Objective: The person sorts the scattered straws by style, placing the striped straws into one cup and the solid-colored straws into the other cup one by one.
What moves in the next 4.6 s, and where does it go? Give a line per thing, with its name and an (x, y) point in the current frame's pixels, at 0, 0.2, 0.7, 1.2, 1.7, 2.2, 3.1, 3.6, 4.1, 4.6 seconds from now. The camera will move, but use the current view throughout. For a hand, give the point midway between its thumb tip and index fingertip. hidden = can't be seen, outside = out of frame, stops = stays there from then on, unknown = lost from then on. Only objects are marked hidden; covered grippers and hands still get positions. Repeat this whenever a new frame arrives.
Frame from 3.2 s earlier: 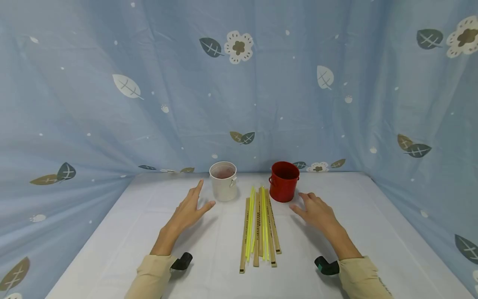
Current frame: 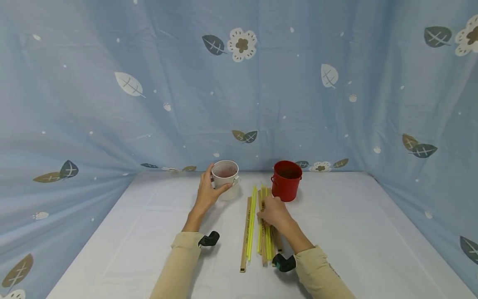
brown paper-wrapped straw: (262, 227) (262, 221) (255, 205) (254, 190) (253, 169) (246, 146) (238, 153) (234, 159) stops
right hand: (258, 215) (257, 208) (252, 193) (250, 179) (250, 156) (243, 137) (235, 147) (231, 155) stops

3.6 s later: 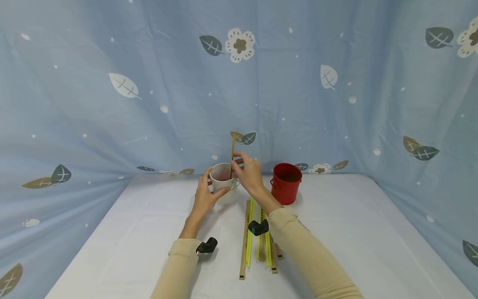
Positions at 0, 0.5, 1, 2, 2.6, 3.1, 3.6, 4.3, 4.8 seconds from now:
yellow straw: (268, 236) (268, 236) (268, 236) (268, 236) (268, 236) (268, 236) (268, 236) (268, 226) (269, 225)
right hand: (229, 158) (228, 161) (228, 161) (250, 186) (257, 199) (264, 206) (263, 212) stops

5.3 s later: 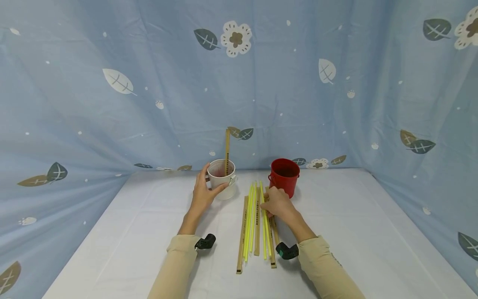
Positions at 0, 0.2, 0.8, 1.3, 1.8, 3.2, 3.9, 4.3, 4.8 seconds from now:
yellow straw: (265, 217) (266, 216) (266, 210) (265, 205) (264, 199) (252, 173) (249, 158) (247, 147) (243, 136)
right hand: (261, 204) (262, 201) (261, 199) (262, 194) (260, 192) (249, 167) (248, 153) (245, 143) (242, 131)

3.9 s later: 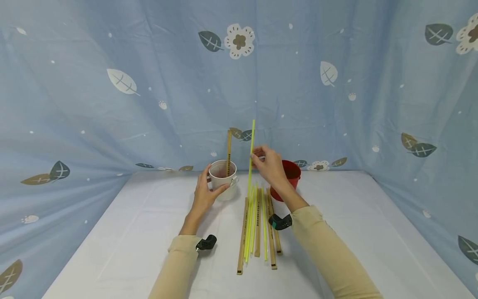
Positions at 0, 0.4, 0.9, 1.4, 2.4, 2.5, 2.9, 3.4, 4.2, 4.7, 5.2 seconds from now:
yellow straw: (251, 159) (249, 148) (246, 138) (242, 134) (235, 151) (235, 154) (232, 158) (230, 159) (224, 157) stops
right hand: (249, 154) (247, 144) (244, 132) (240, 130) (233, 149) (232, 151) (231, 157) (229, 159) (230, 159) (250, 178) (259, 207)

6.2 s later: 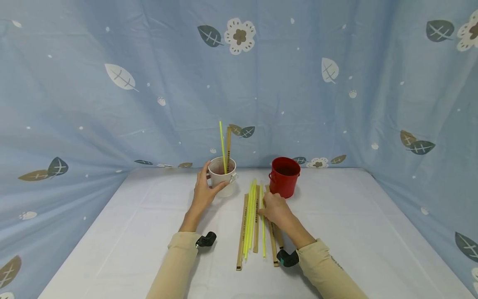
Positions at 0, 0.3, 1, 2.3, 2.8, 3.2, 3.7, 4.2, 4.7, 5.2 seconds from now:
yellow straw: (263, 219) (264, 219) (267, 219) (263, 194) (256, 180) (255, 172) (252, 161) (245, 143) (241, 133) (236, 131)
right hand: (260, 212) (261, 212) (261, 210) (258, 185) (253, 171) (253, 165) (250, 156) (243, 139) (239, 129) (234, 129)

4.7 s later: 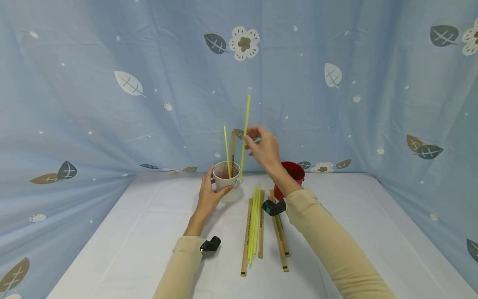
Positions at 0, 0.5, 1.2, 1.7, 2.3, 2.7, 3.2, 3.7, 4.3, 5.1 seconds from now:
brown paper-wrapped straw: (232, 160) (232, 160) (232, 160) (232, 160) (232, 160) (230, 159) (229, 160) (233, 153) (257, 133) (294, 135)
yellow straw: (245, 137) (241, 135) (233, 153) (231, 156) (227, 155) stops
right hand: (244, 133) (239, 133) (232, 152) (230, 155) (229, 154) (229, 153) (227, 153) (231, 147) (259, 124) (294, 124)

